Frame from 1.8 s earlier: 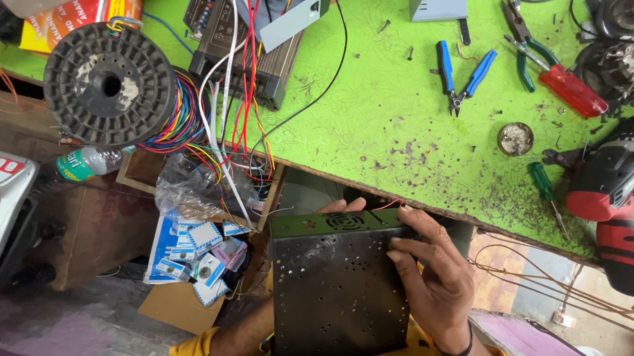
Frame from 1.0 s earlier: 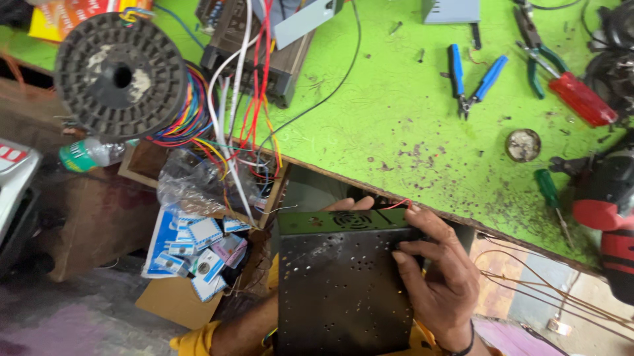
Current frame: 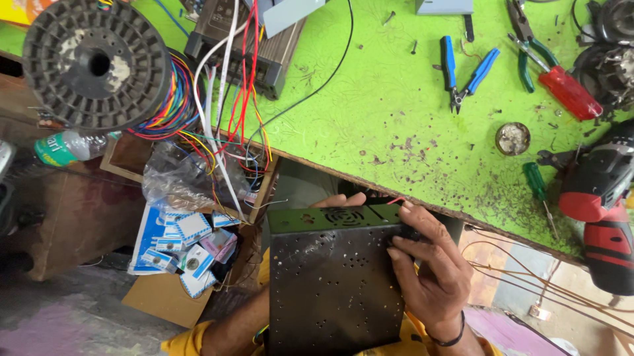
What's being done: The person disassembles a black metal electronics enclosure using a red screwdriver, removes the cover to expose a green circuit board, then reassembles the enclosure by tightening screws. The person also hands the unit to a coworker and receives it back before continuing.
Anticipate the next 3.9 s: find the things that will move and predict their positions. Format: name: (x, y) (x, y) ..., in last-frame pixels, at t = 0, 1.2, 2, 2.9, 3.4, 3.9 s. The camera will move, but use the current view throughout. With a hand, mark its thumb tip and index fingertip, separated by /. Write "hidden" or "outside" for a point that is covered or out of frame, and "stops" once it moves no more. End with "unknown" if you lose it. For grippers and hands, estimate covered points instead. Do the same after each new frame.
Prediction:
left hand: (316, 226)/(340, 198) (311, 224)/(338, 194) (309, 222)/(334, 197) (324, 229)/(337, 199) (327, 216)/(341, 193) (327, 217)/(343, 193)
right hand: (390, 244)/(400, 238) (390, 246)/(395, 236) (385, 244)/(391, 236) (406, 226)/(406, 225) (333, 252)/(324, 241) (332, 252)/(321, 243)

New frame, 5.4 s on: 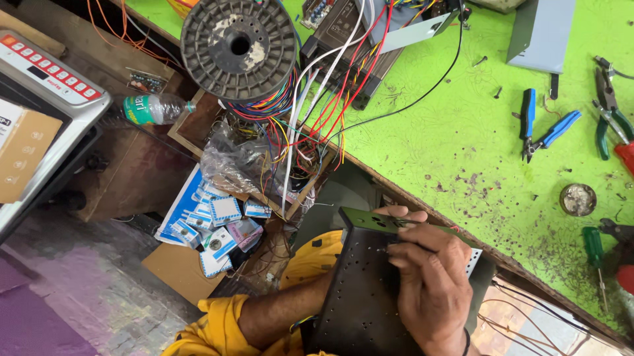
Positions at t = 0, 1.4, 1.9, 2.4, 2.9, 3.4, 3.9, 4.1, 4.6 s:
left hand: (381, 225)/(403, 209) (385, 232)/(406, 208) (381, 226)/(406, 207) (379, 227)/(405, 207) (367, 227)/(392, 214) (365, 224)/(392, 216) (361, 238)/(391, 230) (366, 239)/(396, 230) (366, 240)/(396, 229)
right hand: (396, 251)/(398, 246) (397, 251)/(401, 248) (389, 251)/(395, 248) (387, 251)/(397, 244) (365, 255)/(384, 245) (366, 263)/(381, 244) (366, 260)/(379, 250) (372, 262)/(380, 248) (377, 261)/(381, 244)

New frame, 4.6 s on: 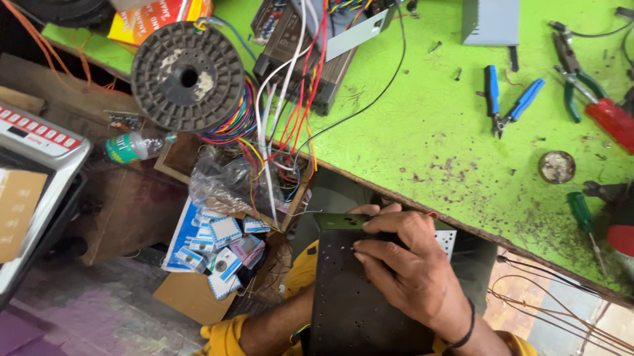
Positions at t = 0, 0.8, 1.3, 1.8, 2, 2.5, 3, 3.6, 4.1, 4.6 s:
left hand: (353, 242)/(382, 226) (336, 239)/(365, 219) (330, 234)/(364, 218) (334, 238)/(364, 215) (339, 235)/(371, 221) (344, 241)/(361, 214) (343, 235)/(368, 214) (348, 237)/(371, 213) (350, 239)/(367, 211) (356, 238)/(370, 214)
right hand: (361, 262)/(361, 246) (501, 175)/(508, 178) (456, 247)/(460, 238) (423, 265)/(431, 251) (414, 266)/(419, 251) (417, 266)/(418, 251) (426, 270)/(419, 251) (420, 261)/(428, 248) stops

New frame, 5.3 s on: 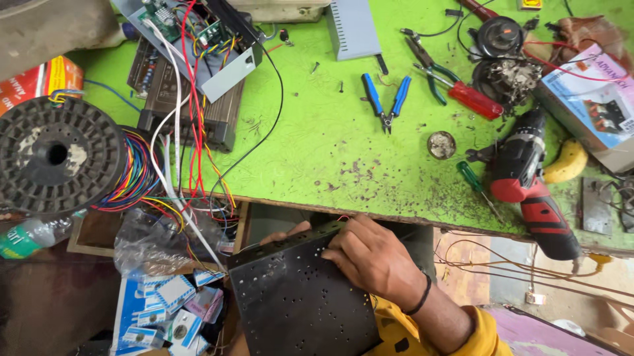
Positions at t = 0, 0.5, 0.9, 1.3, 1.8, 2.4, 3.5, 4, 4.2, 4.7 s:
black perforated metal enclosure: (305, 295) (310, 305) (319, 312) (329, 296) (329, 300) (328, 301) (329, 298) (326, 297) (325, 296) (331, 293)
red-handled screwdriver: (470, 97) (460, 94) (474, 79) (618, 32) (625, 228) (606, 218) (572, 221) (561, 222) (549, 236) (534, 222)
left hand: (271, 247)/(288, 229) (285, 246)/(301, 225) (288, 261)/(302, 234) (297, 248)/(309, 225) (304, 250)/(316, 228) (303, 251)/(317, 230) (289, 254)/(315, 228) (294, 259)/(315, 231) (292, 258)/(313, 229) (301, 253)/(314, 227)
right hand: (327, 255)/(338, 247) (456, 100)/(465, 88) (470, 90)/(495, 73) (613, 104)/(622, 112) outside/(631, 183) outside/(630, 192) (622, 182)/(611, 184) (602, 184)/(601, 174) (584, 189)/(593, 168) (545, 198)/(569, 160)

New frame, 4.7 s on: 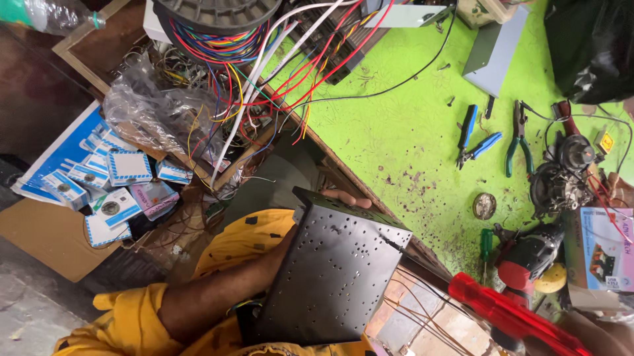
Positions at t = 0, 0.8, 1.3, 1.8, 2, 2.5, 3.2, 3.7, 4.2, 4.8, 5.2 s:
black perforated metal enclosure: (334, 270) (317, 271) (311, 272) (319, 271) (320, 272) (317, 270) (326, 269) (334, 271) (394, 301) (344, 283) (336, 276)
red-handled screwdriver: (493, 307) (461, 306) (457, 310) (406, 299) (421, 307) (447, 291) (449, 308) (469, 303) outside (375, 307) (367, 303)
left hand: (332, 219)/(349, 203) (323, 214)/(341, 196) (315, 220)/(335, 202) (312, 219)/(333, 198) (315, 221)/(335, 198) (319, 214)/(335, 198) (325, 216)/(342, 196) (347, 223)/(351, 195) (396, 270)/(432, 236) (366, 225)/(373, 200) (351, 204)/(355, 205)
right hand: (524, 296)/(559, 280) (452, 330)/(499, 305) (434, 338)/(487, 299) (399, 326)/(409, 283) outside/(422, 338) (423, 345)/(436, 317) (437, 321)/(451, 290) (508, 339)/(488, 307) outside/(540, 354) (367, 287)/(365, 279) (361, 281)/(362, 267)

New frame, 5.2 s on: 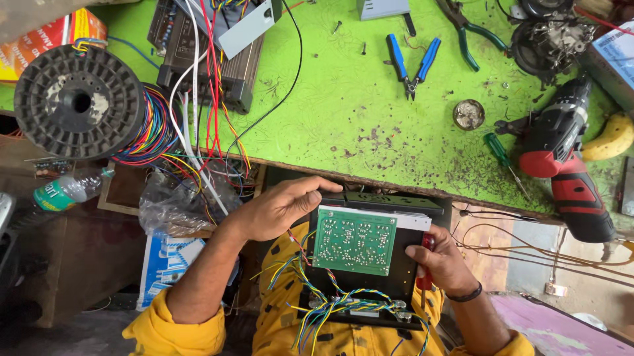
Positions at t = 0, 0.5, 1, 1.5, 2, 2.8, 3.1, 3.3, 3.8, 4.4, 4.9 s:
black perforated metal enclosure: (367, 259) (366, 258) (366, 260) (366, 264) (322, 266) (299, 272) (309, 269) (314, 265) (332, 268) (335, 268) (340, 265)
red-handled screwdriver: (425, 267) (424, 267) (423, 267) (425, 270) (357, 250) (470, 291) (459, 286) (452, 274) (436, 267) (434, 263) (428, 251)
left hand: (320, 196)/(338, 191) (318, 192)/(339, 191) (323, 212)/(336, 192) (318, 238)/(332, 202) (322, 247)/(322, 188) (285, 222)/(303, 209) (294, 235)/(312, 211) (290, 233)/(313, 203) (315, 219)/(333, 197) (321, 224)/(336, 199) (326, 230)/(338, 203)
right hand: (407, 249)/(402, 236) (408, 248)/(404, 237) (407, 248)/(403, 236) (407, 254)/(405, 242) (342, 260)/(352, 248) (519, 309)/(510, 284) (519, 298)/(508, 270) (508, 278)/(498, 249) (493, 262)/(481, 229) (468, 240)/(434, 222) (481, 236)/(453, 208)

